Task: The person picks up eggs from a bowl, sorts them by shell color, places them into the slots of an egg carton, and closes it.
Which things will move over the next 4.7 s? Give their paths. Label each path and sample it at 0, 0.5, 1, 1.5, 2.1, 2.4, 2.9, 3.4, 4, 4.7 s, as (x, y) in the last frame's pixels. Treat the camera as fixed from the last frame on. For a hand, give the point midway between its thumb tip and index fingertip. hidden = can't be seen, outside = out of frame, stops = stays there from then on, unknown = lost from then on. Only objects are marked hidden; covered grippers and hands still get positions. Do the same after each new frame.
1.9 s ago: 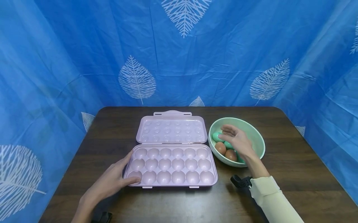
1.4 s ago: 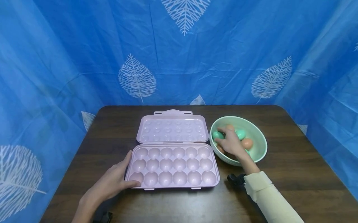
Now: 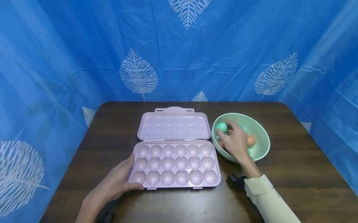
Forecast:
green egg: (222, 128) (214, 127) (194, 135) (157, 141) (141, 149) stops
right hand: (222, 127) (215, 127) (193, 136) (155, 142) (139, 149) (140, 151) (139, 151) (143, 145) (191, 131) (232, 133)

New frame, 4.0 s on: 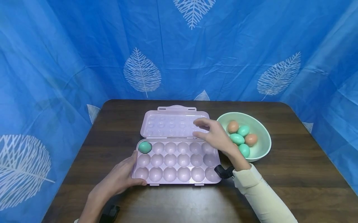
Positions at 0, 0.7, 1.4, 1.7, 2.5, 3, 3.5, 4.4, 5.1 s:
green egg: (237, 139) (237, 139) (235, 137) (235, 138) (237, 130) (228, 122) (196, 124) (158, 145) (158, 146)
right hand: (194, 128) (234, 131) (234, 137) (235, 137) (239, 129) (229, 119) (196, 123) (157, 146) (157, 146)

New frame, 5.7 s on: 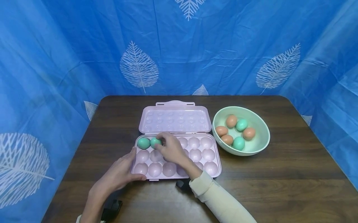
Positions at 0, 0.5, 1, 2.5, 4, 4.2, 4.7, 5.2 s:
green egg: (239, 143) (239, 143) (239, 143) (239, 143) (236, 140) (236, 134) (235, 130) (203, 132)
right hand: (156, 142) (157, 139) (172, 134) (236, 133) (235, 136) (235, 132) (236, 128) (203, 132)

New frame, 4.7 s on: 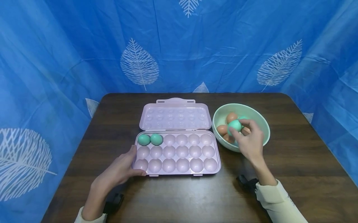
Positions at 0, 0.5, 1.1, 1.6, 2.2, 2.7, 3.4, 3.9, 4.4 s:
green egg: (234, 127) (202, 128) (171, 136) stops
right hand: (236, 125) (203, 129) (170, 137) (167, 138) (168, 137) (168, 137) (186, 132) (229, 112) (241, 114)

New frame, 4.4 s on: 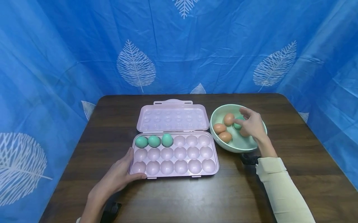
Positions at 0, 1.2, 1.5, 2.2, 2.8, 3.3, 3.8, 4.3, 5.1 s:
green egg: (239, 122) (236, 125) (236, 124) (235, 118) (213, 121) (185, 138) (180, 139) stops
right hand: (239, 114) (236, 123) (237, 122) (236, 116) (213, 121) (184, 138) (179, 140) (178, 139) (182, 137)

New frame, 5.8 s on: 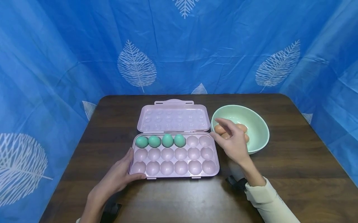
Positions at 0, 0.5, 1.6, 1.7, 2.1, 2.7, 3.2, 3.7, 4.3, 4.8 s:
brown egg: (220, 129) (220, 129) (220, 129) (220, 129) (220, 128) (222, 120) (194, 131) (158, 148) (142, 150) (139, 152)
right hand: (214, 127) (225, 121) (221, 128) (221, 129) (222, 128) (223, 120) (195, 133) (158, 149) (142, 150) (141, 154)

